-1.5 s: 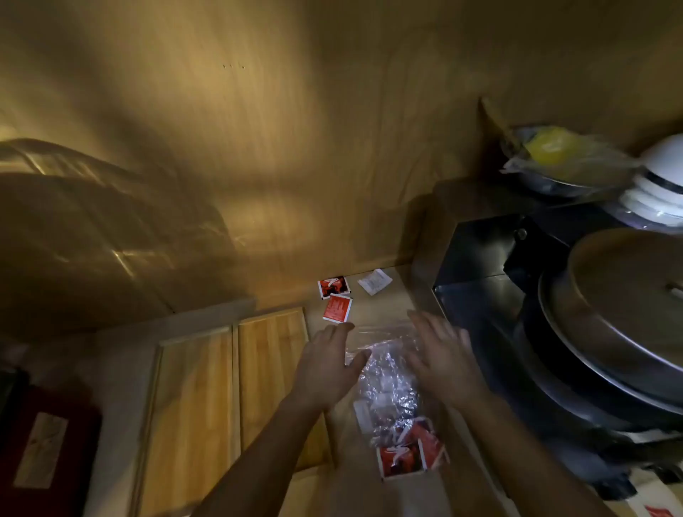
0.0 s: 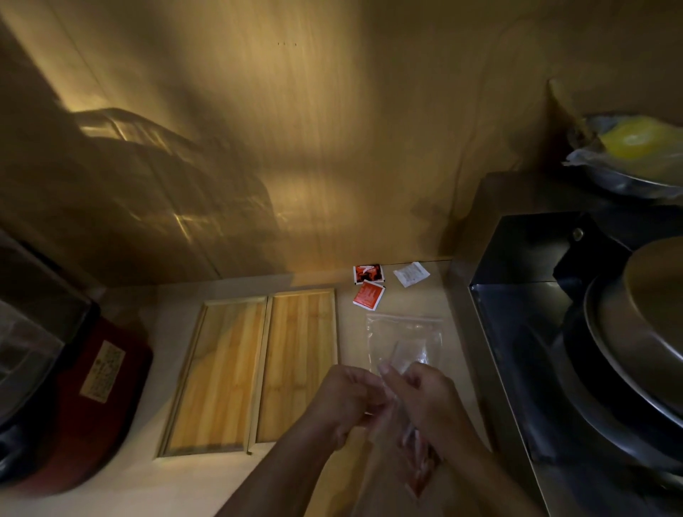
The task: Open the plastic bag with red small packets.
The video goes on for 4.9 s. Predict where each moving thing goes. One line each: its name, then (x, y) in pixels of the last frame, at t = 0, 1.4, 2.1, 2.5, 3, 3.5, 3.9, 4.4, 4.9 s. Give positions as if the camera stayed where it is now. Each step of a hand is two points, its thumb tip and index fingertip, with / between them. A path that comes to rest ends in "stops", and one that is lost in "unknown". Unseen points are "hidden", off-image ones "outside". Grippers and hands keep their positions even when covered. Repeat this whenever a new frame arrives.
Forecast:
clear zip bag for red packets: (406, 432) (408, 455) (415, 471) (418, 477) (410, 465) (407, 455) (402, 439) (405, 444) (413, 437)
bunch of red packets: (418, 458) (421, 466) (426, 480) (433, 491) (425, 487) (418, 478) (417, 497) (412, 475) (416, 469)
left hand: (388, 393)/(395, 394) (385, 419)/(388, 422) (400, 401)/(406, 415) (401, 414)/(404, 422) (407, 413)/(392, 441) (360, 413)/(363, 435) (381, 412)/(377, 443) (368, 413)/(359, 439) (409, 445)/(401, 428)
right hand: (380, 363)/(396, 395) (397, 412)/(395, 425) (398, 418)/(403, 427) (411, 429)/(426, 464) (407, 398)/(410, 419) (431, 412)/(436, 439) (395, 445)/(402, 484) (417, 423)/(430, 462) (409, 398)/(421, 434)

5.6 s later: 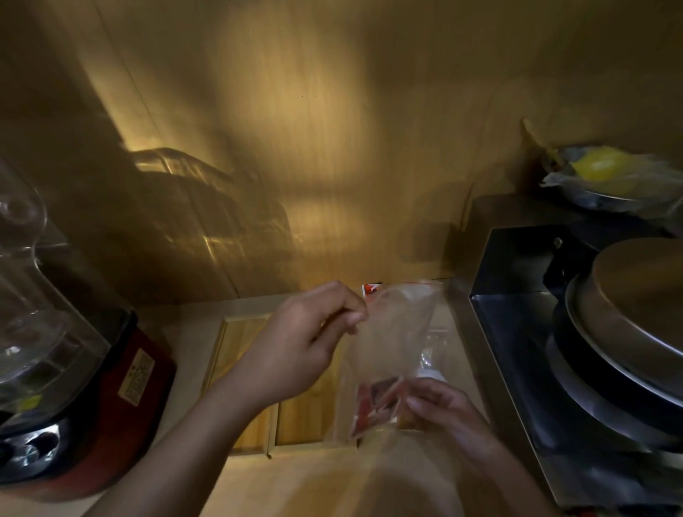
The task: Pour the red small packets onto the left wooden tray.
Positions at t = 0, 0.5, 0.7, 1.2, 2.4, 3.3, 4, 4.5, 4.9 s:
clear zip bag for red packets: (384, 357) (348, 351) (323, 358) (228, 355) (223, 358) (202, 382) (196, 392) (183, 369) (179, 421)
bunch of red packets: (377, 405) (360, 408) (347, 412) (263, 403) (260, 406) (243, 359) (243, 364) (242, 357) (242, 357)
left hand: (364, 310)/(368, 321) (297, 295)/(310, 299) (263, 313)/(275, 317) (200, 319)/(206, 325) (218, 418)/(220, 398) (204, 391)/(215, 414) (208, 394)/(218, 412) (193, 371)/(201, 375) (181, 447)/(167, 451)
right hand: (409, 408)/(395, 390) (394, 430)/(396, 415) (383, 424)/(385, 414) (286, 417)/(288, 411) (278, 416)/(274, 404) (255, 387)/(255, 400) (243, 388)/(244, 405) (244, 373)/(237, 377) (244, 435)/(246, 436)

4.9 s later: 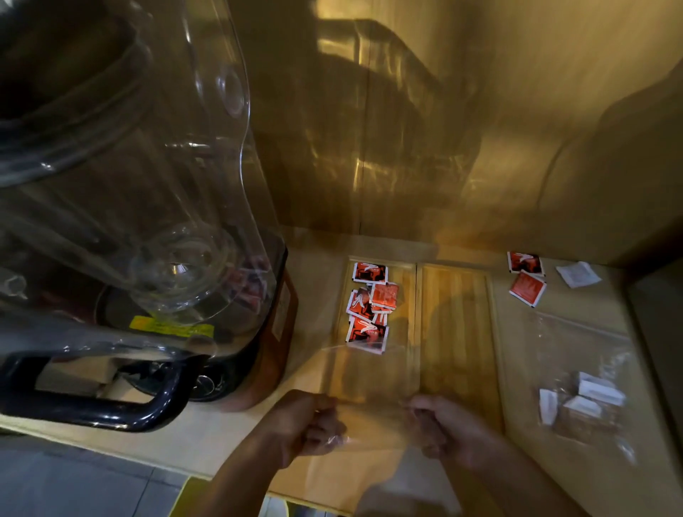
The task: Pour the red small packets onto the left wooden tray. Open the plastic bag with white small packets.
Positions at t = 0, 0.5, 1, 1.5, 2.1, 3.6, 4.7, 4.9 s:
clear zip bag for red packets: (370, 397) (432, 389) (624, 471) (615, 483) (603, 452) stops
clear zip bag for white packets: (583, 384) (583, 384) (583, 384) (583, 384) (579, 365) (500, 368) (519, 391) (529, 399)
bunch of white packets: (583, 401) (583, 401) (583, 401) (583, 401) (585, 390) (508, 392) (510, 410) (521, 420)
left hand: (334, 401)/(332, 409) (380, 384)/(373, 403) (563, 454)/(573, 468) (538, 411)/(525, 421) (547, 333)/(545, 355) (458, 346)/(472, 354) (514, 353)/(508, 357) (536, 351)/(526, 367)
right hand: (400, 405)/(415, 414) (453, 401)/(477, 424) (641, 500)/outside (667, 468)/(646, 474) (610, 362)/(608, 374) (509, 357)/(516, 358) (519, 377)/(516, 383) (507, 370)/(518, 377)

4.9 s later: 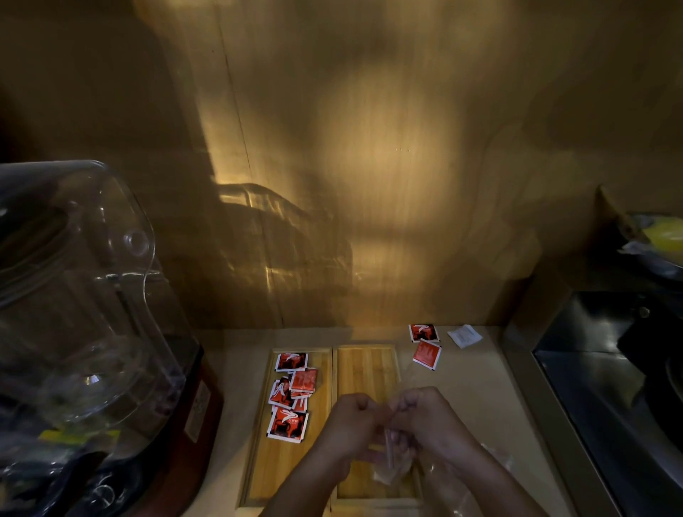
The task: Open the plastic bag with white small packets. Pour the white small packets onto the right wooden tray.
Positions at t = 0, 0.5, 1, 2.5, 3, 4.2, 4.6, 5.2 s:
clear zip bag for white packets: (393, 442) (404, 439) (409, 444) (407, 438) (403, 434) (394, 429) (398, 425) (410, 408)
bunch of white packets: (392, 465) (401, 464) (408, 470) (406, 469) (402, 460) (393, 445) (402, 445) (398, 452)
left hand: (395, 399)/(386, 415) (409, 433)/(413, 421) (394, 418)/(385, 412) (388, 430)/(387, 426) (383, 410)/(379, 413) (366, 376)/(348, 382) (399, 421)/(395, 413) (394, 360)/(394, 373)
right hand: (384, 423)/(385, 425) (395, 412)/(396, 423) (399, 423)/(397, 429) (398, 444)/(412, 459) (407, 419)/(415, 432) (430, 385)/(447, 420) (421, 383)/(437, 420) (421, 463)/(399, 433)

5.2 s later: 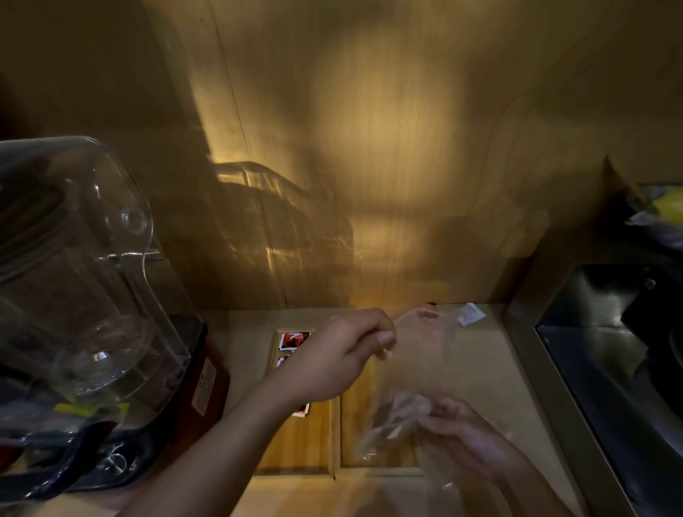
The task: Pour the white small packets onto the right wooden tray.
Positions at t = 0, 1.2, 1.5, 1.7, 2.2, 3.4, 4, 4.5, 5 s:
clear zip bag for white packets: (408, 378) (372, 407) (369, 406) (368, 406) (371, 401) (370, 405) (370, 403) (371, 423) (378, 442)
bunch of white packets: (395, 419) (378, 438) (378, 442) (379, 438) (376, 426) (365, 377) (363, 363) (362, 373) (363, 366)
left hand: (391, 331)/(392, 344) (328, 355)/(334, 358) (332, 396)/(335, 400) (363, 439)/(344, 449) (349, 442)/(351, 454) (347, 419)/(345, 417) (347, 398)/(352, 401) (346, 413)/(351, 414) (350, 428)/(349, 432)
right hand: (419, 431)/(399, 404) (411, 452)/(411, 449) (414, 446)/(412, 446) (416, 452)/(411, 450) (419, 443)/(416, 442) (402, 413)/(406, 414) (394, 397)/(399, 402) (390, 409)/(391, 419) (408, 430)/(422, 434)

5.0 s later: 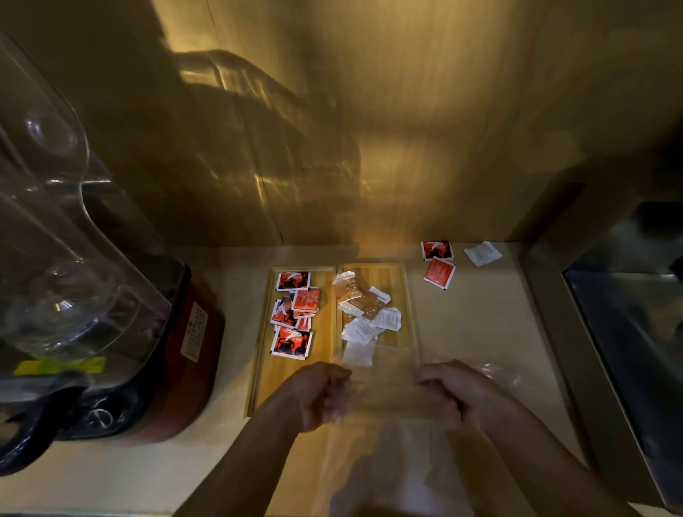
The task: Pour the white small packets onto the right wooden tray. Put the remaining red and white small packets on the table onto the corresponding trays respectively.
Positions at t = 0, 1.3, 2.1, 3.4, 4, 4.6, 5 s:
clear zip bag for white packets: (382, 389) (469, 435) (478, 378) stops
single red packet: (440, 273) (440, 273) (442, 272) (366, 269) (294, 337) (295, 351) (294, 352)
single white packet: (482, 254) (482, 254) (482, 254) (467, 261) (377, 346) (379, 356) (376, 355)
left hand: (353, 377)/(352, 381) (440, 394)/(442, 397) (441, 240)/(433, 244) (369, 260)/(375, 273) (292, 339)/(289, 353) (294, 357)/(281, 342) (357, 390)/(339, 367)
right hand: (414, 379)/(431, 387) (522, 428)/(517, 439) (500, 258)/(497, 263) (467, 259)/(464, 261) (386, 335)/(396, 349) (392, 376)/(391, 384) (401, 371)/(395, 377)

